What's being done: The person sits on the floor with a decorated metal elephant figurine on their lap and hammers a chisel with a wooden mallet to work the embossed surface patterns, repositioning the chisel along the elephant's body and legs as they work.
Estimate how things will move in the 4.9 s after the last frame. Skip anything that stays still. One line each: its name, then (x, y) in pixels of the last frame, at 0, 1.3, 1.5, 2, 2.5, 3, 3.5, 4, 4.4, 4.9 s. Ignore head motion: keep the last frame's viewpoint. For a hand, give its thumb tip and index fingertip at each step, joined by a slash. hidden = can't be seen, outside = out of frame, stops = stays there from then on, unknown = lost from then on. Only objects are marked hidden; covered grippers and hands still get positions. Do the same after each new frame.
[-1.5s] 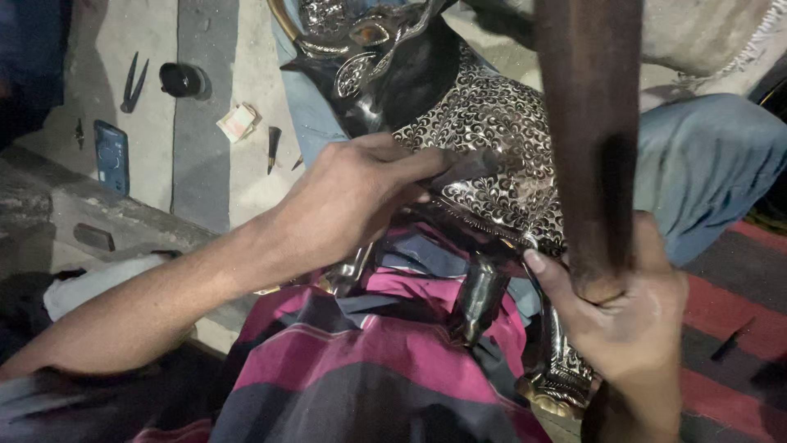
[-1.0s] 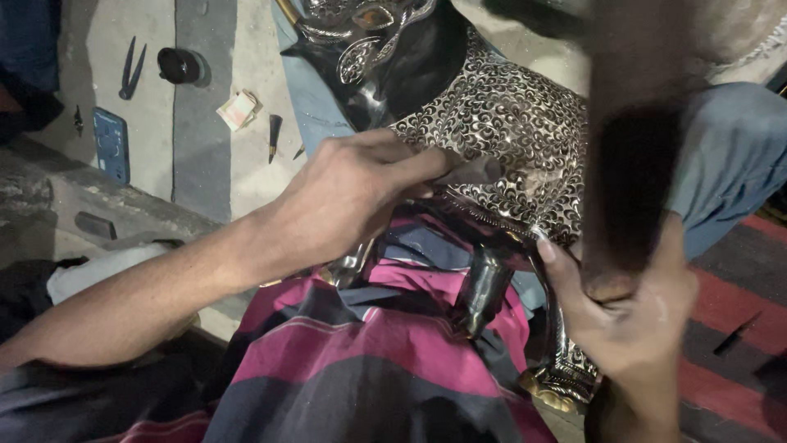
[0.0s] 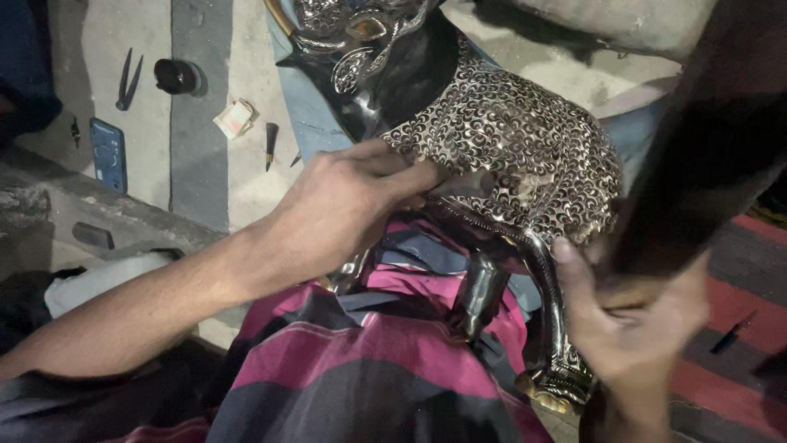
dark wooden mallet: (701, 141) (663, 143) (633, 170) (594, 149) (598, 147) (541, 166) (489, 183) (494, 173) (555, 174) (650, 160)
metal engraving chisel: (461, 186) (461, 183) (458, 187) (450, 172) (454, 176) (447, 180) (431, 187) (437, 186) (444, 193) (453, 193)
decorated metal elephant figurine: (482, 141) (482, 145) (484, 144) (479, 141) (479, 142) (474, 144) (501, 131) (504, 126) (480, 140) (480, 139)
left hand: (390, 200)/(430, 173) (380, 205)/(429, 173) (383, 209)/(426, 174) (394, 203)/(428, 165) (398, 200)/(427, 172) (388, 202)/(428, 169) (385, 205)/(421, 167) (382, 209)/(420, 175) (377, 208)/(419, 175) (375, 207)/(419, 174)
right hand: (571, 266)/(619, 220) (564, 264)/(632, 220) (570, 270)/(654, 216) (560, 259)/(658, 194) (548, 267)/(634, 195) (537, 275)/(591, 195) (541, 276)/(596, 195) (553, 275)/(605, 199) (544, 285)/(599, 203) (555, 283)/(600, 207)

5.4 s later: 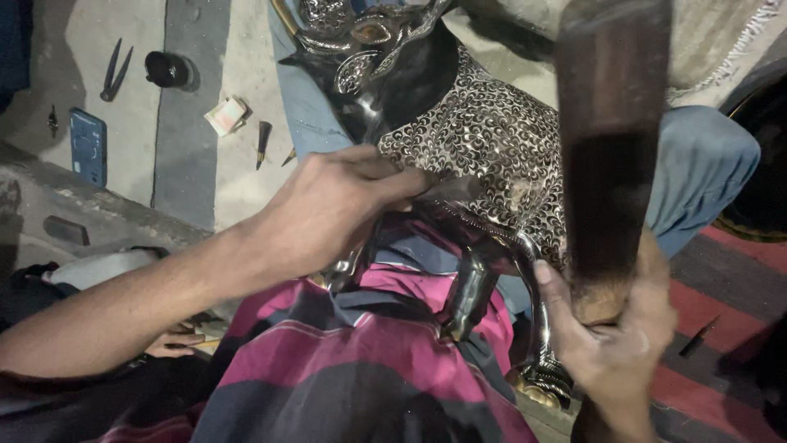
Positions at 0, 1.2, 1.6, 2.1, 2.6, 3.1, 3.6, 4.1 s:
dark wooden mallet: (611, 160) (495, 173) (571, 166) (481, 189) (491, 184) (515, 182) (485, 198) (487, 231)
metal engraving chisel: (448, 190) (438, 195) (440, 198) (431, 202) (434, 197) (429, 196) stops
decorated metal elephant figurine: (473, 145) (503, 131) (471, 145) (493, 133) (502, 134) (459, 149) (501, 138) (509, 152)
left hand: (370, 207)/(419, 177) (366, 211)/(414, 178) (367, 218)/(410, 186) (366, 217)/(409, 188) (370, 219)/(411, 185) (366, 218)/(407, 185) (361, 218)/(407, 183) (366, 214)/(398, 186)
right hand: (547, 264)/(622, 223) (541, 270)/(596, 212) (545, 267)/(640, 216) (541, 280)/(594, 222) (544, 276)/(607, 209) (546, 285)/(603, 215) (545, 292)/(603, 226) (490, 323)/(558, 265)

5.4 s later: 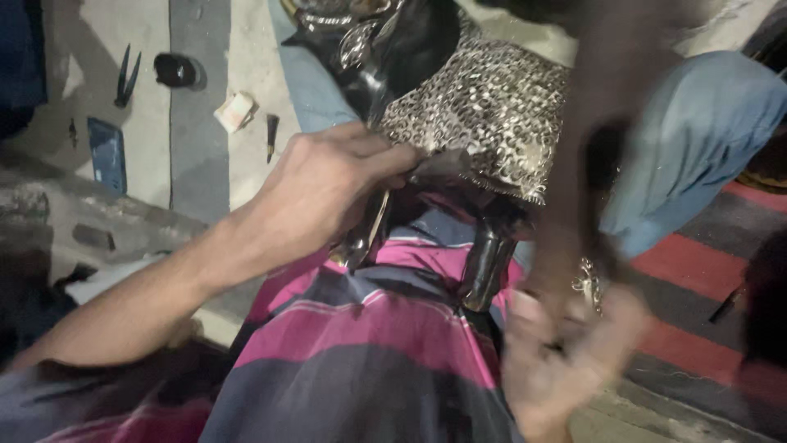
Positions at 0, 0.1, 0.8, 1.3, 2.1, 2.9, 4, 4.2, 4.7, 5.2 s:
dark wooden mallet: (584, 160) (504, 175) (498, 175) (520, 186) (474, 168) (470, 171) (493, 178) (574, 156) (591, 154) (586, 157)
metal engraving chisel: (439, 165) (436, 170) (431, 165) (430, 172) (423, 171) (418, 174) (419, 169) (422, 170) (426, 182) (422, 178)
decorated metal elephant figurine: (480, 121) (522, 119) (519, 120) (477, 122) (507, 123) (501, 119) (514, 118) (477, 116) (475, 121) (480, 116)
left hand: (376, 189)/(406, 162) (370, 191)/(400, 164) (365, 196)/(399, 161) (371, 198)/(398, 169) (356, 206)/(391, 170) (358, 206)/(391, 167) (352, 209)/(385, 170) (355, 203)/(391, 163) (357, 213)/(387, 178) (354, 212)/(386, 177)
right hand: (503, 299)/(589, 259) (508, 292)/(591, 257) (510, 290)/(556, 245) (524, 293)/(571, 248) (511, 285)/(544, 255) (507, 292)/(539, 260) (509, 298)/(567, 250) (541, 315)/(605, 265) (539, 322)/(588, 279) (519, 294)/(558, 255)

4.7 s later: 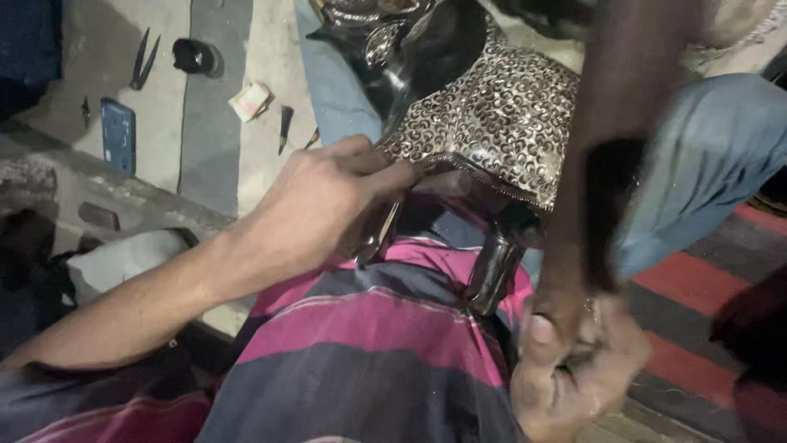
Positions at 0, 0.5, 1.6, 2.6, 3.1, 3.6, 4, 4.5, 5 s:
dark wooden mallet: (609, 166) (602, 169) (477, 186) (543, 186) (466, 188) (485, 194) (484, 184) (498, 183) (508, 189)
metal engraving chisel: (440, 183) (437, 179) (420, 181) (425, 177) (412, 180) (417, 181) (419, 179) (421, 179) (415, 173)
decorated metal elephant figurine: (494, 126) (500, 121) (507, 124) (494, 124) (504, 124) (502, 123) (500, 125) (512, 124) (515, 122)
left hand: (370, 210)/(402, 177) (367, 209)/(401, 176) (348, 217)/(390, 174) (345, 212)/(390, 174) (350, 219)/(387, 177) (347, 226)/(381, 179) (351, 228)/(381, 191) (353, 228)/(379, 187) (352, 219)/(381, 181)
right hand: (545, 330)/(596, 290) (526, 301)/(567, 265) (513, 307)/(556, 267) (511, 327)/(542, 280) (519, 314)/(545, 284) (559, 332)/(580, 308) (504, 310)/(534, 283) (539, 336)/(566, 296) (540, 314)/(562, 275)

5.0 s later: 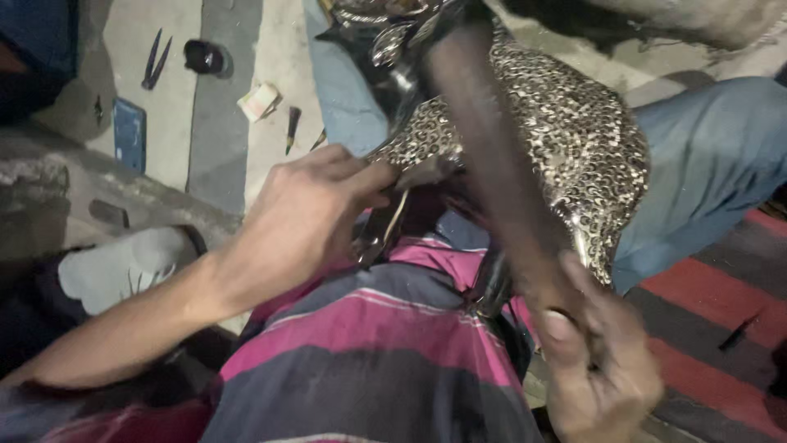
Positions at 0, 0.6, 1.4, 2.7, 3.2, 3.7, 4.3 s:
dark wooden mallet: (514, 191) (634, 162) (609, 156) (493, 160) (553, 141) (486, 194) (509, 177)
metal engraving chisel: (421, 174) (423, 175) (420, 178) (413, 178) (423, 180) (409, 186) (410, 181)
decorated metal elephant figurine: (523, 123) (497, 123) (492, 120) (507, 107) (495, 124) (508, 119) (510, 117)
left hand: (358, 219)/(387, 181) (365, 215)/(384, 185) (351, 233)/(377, 191) (369, 222)/(382, 184) (360, 232)/(387, 187) (352, 237)/(374, 191) (346, 236)/(375, 188)
right hand: (545, 318)/(568, 278) (564, 333)/(573, 315) (565, 314)/(596, 280) (540, 243)/(559, 206) (534, 260)/(550, 217) (537, 267)/(559, 224) (550, 255)/(585, 208)

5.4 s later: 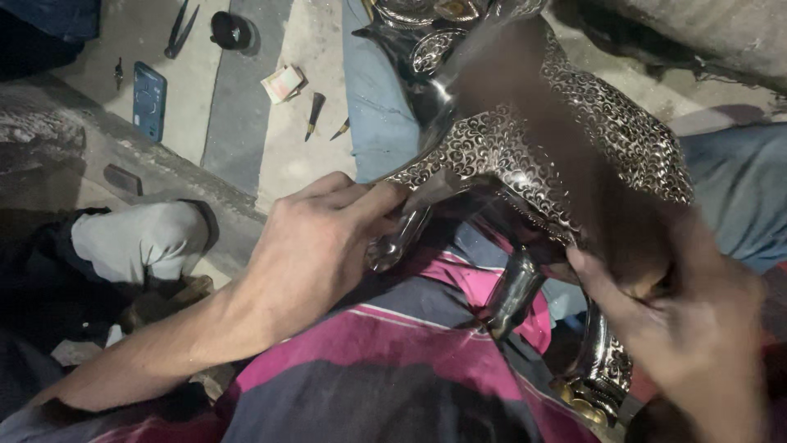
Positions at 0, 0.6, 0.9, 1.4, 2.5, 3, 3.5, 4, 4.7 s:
dark wooden mallet: (578, 160) (516, 200) (536, 190) (520, 190) (630, 123) (514, 191) (527, 198) (515, 190) (589, 179)
metal engraving chisel: (428, 193) (425, 195) (422, 193) (421, 196) (417, 191) (418, 200) (416, 197) (413, 193) (371, 130)
decorated metal elephant figurine: (529, 145) (539, 135) (543, 136) (543, 129) (528, 138) (538, 131) (537, 132) (539, 131) (518, 142)
left hand: (360, 241)/(396, 202) (372, 238)/(394, 206) (370, 238)/(391, 208) (383, 234)/(396, 201) (383, 235)/(386, 208) (385, 238)/(393, 211) (383, 235)/(388, 208) (383, 237)/(388, 209) (369, 195)/(377, 168)
right hand: (571, 264)/(622, 221) (579, 274)/(605, 218) (583, 273)/(622, 221) (576, 260)/(606, 249) (608, 236)/(654, 210) (581, 266)/(615, 215) (590, 288)/(599, 266) (583, 278)/(605, 238) (603, 298)/(643, 237)

